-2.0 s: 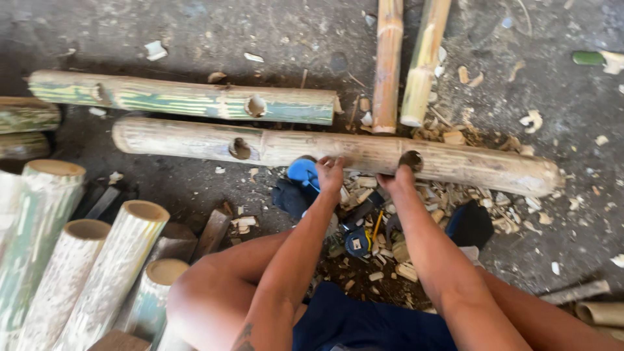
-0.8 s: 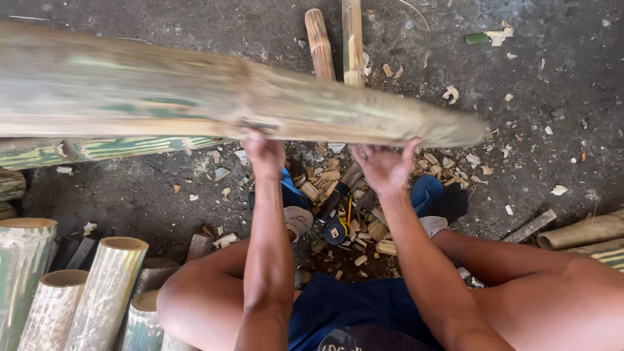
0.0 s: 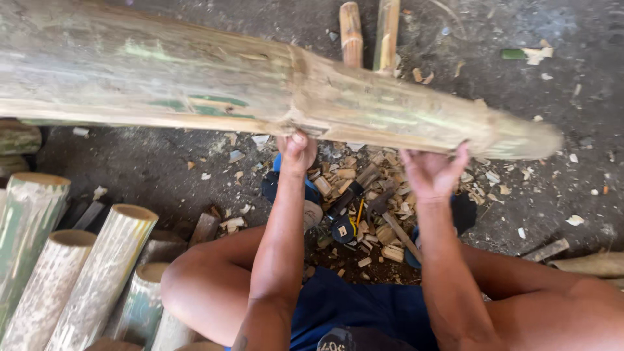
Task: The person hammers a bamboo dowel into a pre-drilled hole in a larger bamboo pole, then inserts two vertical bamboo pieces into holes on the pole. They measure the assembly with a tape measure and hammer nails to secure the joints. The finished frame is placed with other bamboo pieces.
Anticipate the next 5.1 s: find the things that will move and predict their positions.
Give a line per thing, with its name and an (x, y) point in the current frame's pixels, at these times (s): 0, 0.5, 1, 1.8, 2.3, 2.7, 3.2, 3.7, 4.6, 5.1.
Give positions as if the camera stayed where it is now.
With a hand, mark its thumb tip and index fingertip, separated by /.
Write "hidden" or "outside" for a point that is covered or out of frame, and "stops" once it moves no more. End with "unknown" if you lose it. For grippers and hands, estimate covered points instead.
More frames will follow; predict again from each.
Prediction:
long pale bamboo pole with two holes: (361, 107) (353, 88) (364, 84) (353, 62) (343, 91) (337, 86) (353, 99) (311, 119) (220, 71) (220, 71)
green striped bamboo pole with two holes: (155, 116) (155, 116) (155, 116) (155, 116) (155, 116) (155, 116) (155, 116) (155, 116) (155, 116) (205, 119)
left hand: (299, 137)/(291, 99) (260, 139)/(279, 114) (256, 121)/(266, 104) (263, 136)/(281, 111) (262, 121)/(282, 109) (268, 111)/(275, 91) (329, 126)/(296, 100) (229, 117)/(242, 108) (275, 115)/(255, 105) (288, 145)/(277, 141)
right hand: (465, 142)/(440, 118) (418, 113)/(446, 58) (449, 109)/(446, 98) (423, 85)/(457, 42) (413, 103)/(444, 86) (433, 118)/(421, 104) (459, 135)/(422, 112) (518, 184)/(485, 162) (321, 116)/(314, 119) (335, 150)/(335, 153)

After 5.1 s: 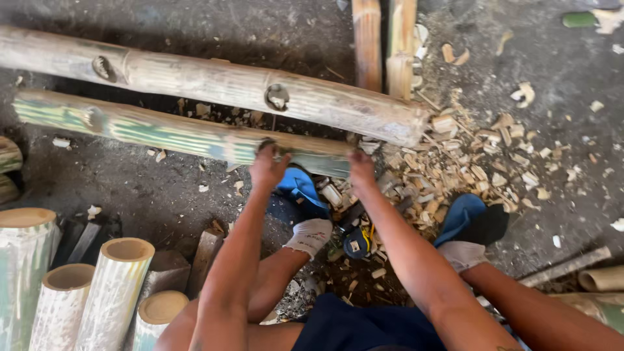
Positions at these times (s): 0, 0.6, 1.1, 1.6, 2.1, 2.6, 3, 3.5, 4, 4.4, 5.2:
long pale bamboo pole with two holes: (195, 78) (195, 78) (189, 86) (179, 86) (164, 84) (168, 84) (167, 82) (169, 82) (169, 80) (169, 80) (191, 70)
green striped bamboo pole with two holes: (185, 135) (345, 153) (325, 154) stops
yellow-green bamboo tube: (401, 47) (401, 47) (401, 47) (401, 47) (401, 47) (401, 47) (401, 47) (401, 47) (401, 47) (401, 47) (399, 20)
pale bamboo cutout chip: (278, 99) (278, 99) hidden hidden hidden hidden hidden (269, 90) (255, 85) (224, 13) (252, 34)
left hand: (292, 156)/(278, 149) (393, 163)/(399, 150) (259, 104)/(267, 95) (263, 99)/(263, 99) (248, 97)/(258, 88) (266, 96)/(267, 90) (263, 93)/(248, 88) (262, 100)/(253, 96) (233, 85)/(236, 72) (246, 60)/(230, 42) (401, 143)/(412, 122)
right hand: (348, 154)/(348, 156) (450, 137)/(448, 131) (415, 130)/(418, 119) (285, 103)/(283, 99) (285, 110)/(285, 105) (285, 108)/(286, 104) (286, 108)/(289, 106) (287, 109)/(290, 107) (288, 107)/(291, 105) (293, 112)/(296, 109) (415, 86)/(407, 94)

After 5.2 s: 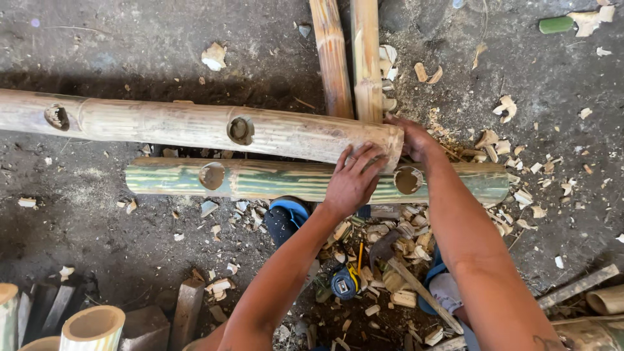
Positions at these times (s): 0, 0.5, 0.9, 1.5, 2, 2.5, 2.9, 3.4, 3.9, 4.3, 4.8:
yellow-green bamboo tube: (366, 54) (365, 53) (466, 110) outside outside outside outside outside outside (551, 278) (574, 331)
worn tan bamboo club: (606, 300) (606, 300) (606, 300) (606, 300) outside outside outside outside outside outside outside
left hand: (378, 177)/(386, 156) (379, 194)/(395, 184) (436, 137)/(397, 106) outside outside outside (615, 250)/(578, 196) outside/(610, 169) (581, 234)/(582, 140) (563, 183)/(535, 89) (571, 195)/(557, 114)
right hand: (388, 116)/(382, 123) (381, 128)/(387, 122) (459, 199)/(464, 184) outside/(618, 306) (599, 308)/(590, 299) (579, 262)/(592, 277) (579, 234)/(587, 271) (600, 234)/(586, 231) outside unknown

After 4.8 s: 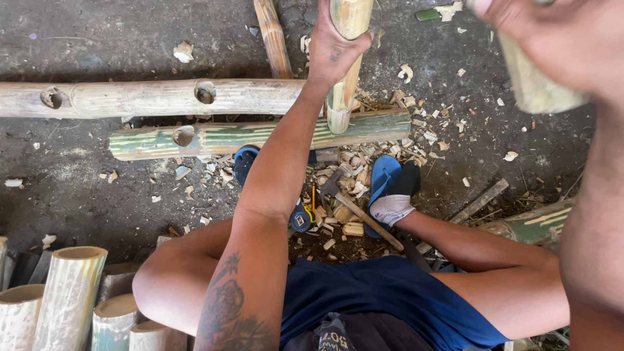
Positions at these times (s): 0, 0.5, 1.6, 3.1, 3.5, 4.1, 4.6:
yellow-green bamboo tube: (346, 54) (347, 65) (344, 68) (351, 90) stops
orange-brown bamboo tube: (273, 39) (273, 39) (273, 39) (228, 3) (176, 92) (99, 116) (111, 126)
worn tan bamboo club: (541, 54) (462, 23) (386, 61) (304, 59) (240, 74) (184, 113) (103, 115)
left hand: (369, 31)/outside (365, 60)/(343, 21) (363, 63)/(329, 36) (231, 16)/outside (124, 73)/(155, 57) (100, 116)/(29, 99) (130, 145)/(52, 125)
right hand: (495, 13)/outside (451, 78)/outside (372, 99)/(421, 7) (299, 125)/(330, 92) (256, 140)/(276, 95) (225, 176)/(239, 119) (145, 159)/(82, 68)

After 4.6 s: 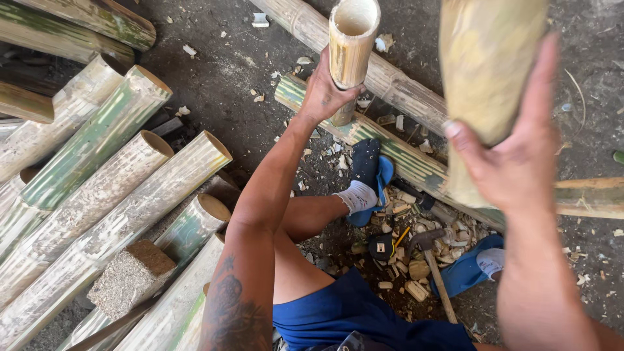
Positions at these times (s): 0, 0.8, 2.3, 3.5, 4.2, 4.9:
long pale bamboo pole with two holes: (317, 34) (317, 34) (317, 34) (317, 34) (317, 34) (364, 48)
green striped bamboo pole with two holes: (400, 156) (400, 156) (400, 156) (400, 156) (454, 155) (457, 153)
orange-brown bamboo tube: (349, 63) (364, 60) (357, 70) (415, 66) stops
worn tan bamboo club: (487, 78) (479, 66) (474, 62) (570, 150) (598, 96) (598, 96)
left hand: (363, 88)/(337, 37) (387, 65)/(371, 16) (373, 70)/(357, 33) (477, 121)/(484, 105) (445, 158)/(449, 149) (424, 127)/(405, 116)
right hand: (449, 122)/(554, 48) (456, 126)/(517, 13) (455, 92)/outside (490, 181)/(524, 184) (477, 148)/(515, 141) (499, 143)/(495, 146)

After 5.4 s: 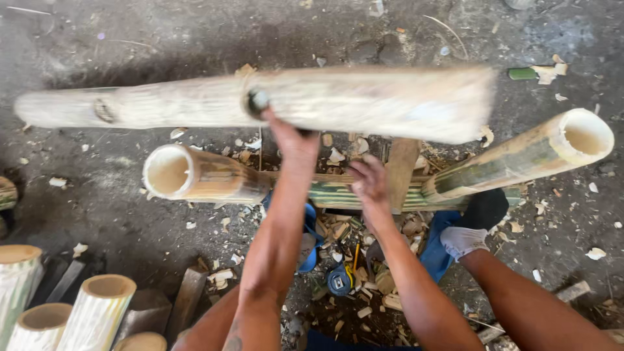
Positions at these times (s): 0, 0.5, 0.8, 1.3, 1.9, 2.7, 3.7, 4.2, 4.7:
long pale bamboo pole with two holes: (210, 102) (337, 110) (360, 77) (382, 32) (364, 69) (351, 83) (338, 100) (333, 91) (319, 100)
left hand: (263, 107)/(283, 92) (224, 141)/(250, 122) (227, 121)/(255, 99) (286, 87)/(283, 59) (257, 119)/(256, 88) (275, 132)/(257, 105) (278, 146)/(274, 103) (285, 140)/(277, 99) (297, 146)/(291, 111)
right hand: (358, 185)/(372, 155) (454, 133)/(432, 91) (351, 136)/(369, 110) (493, 79)/(494, 30) (426, 116)/(422, 77) (609, 105)/(557, 68) (621, 119)/(575, 82) (604, 133)/(590, 110) (291, 112)/(341, 100)

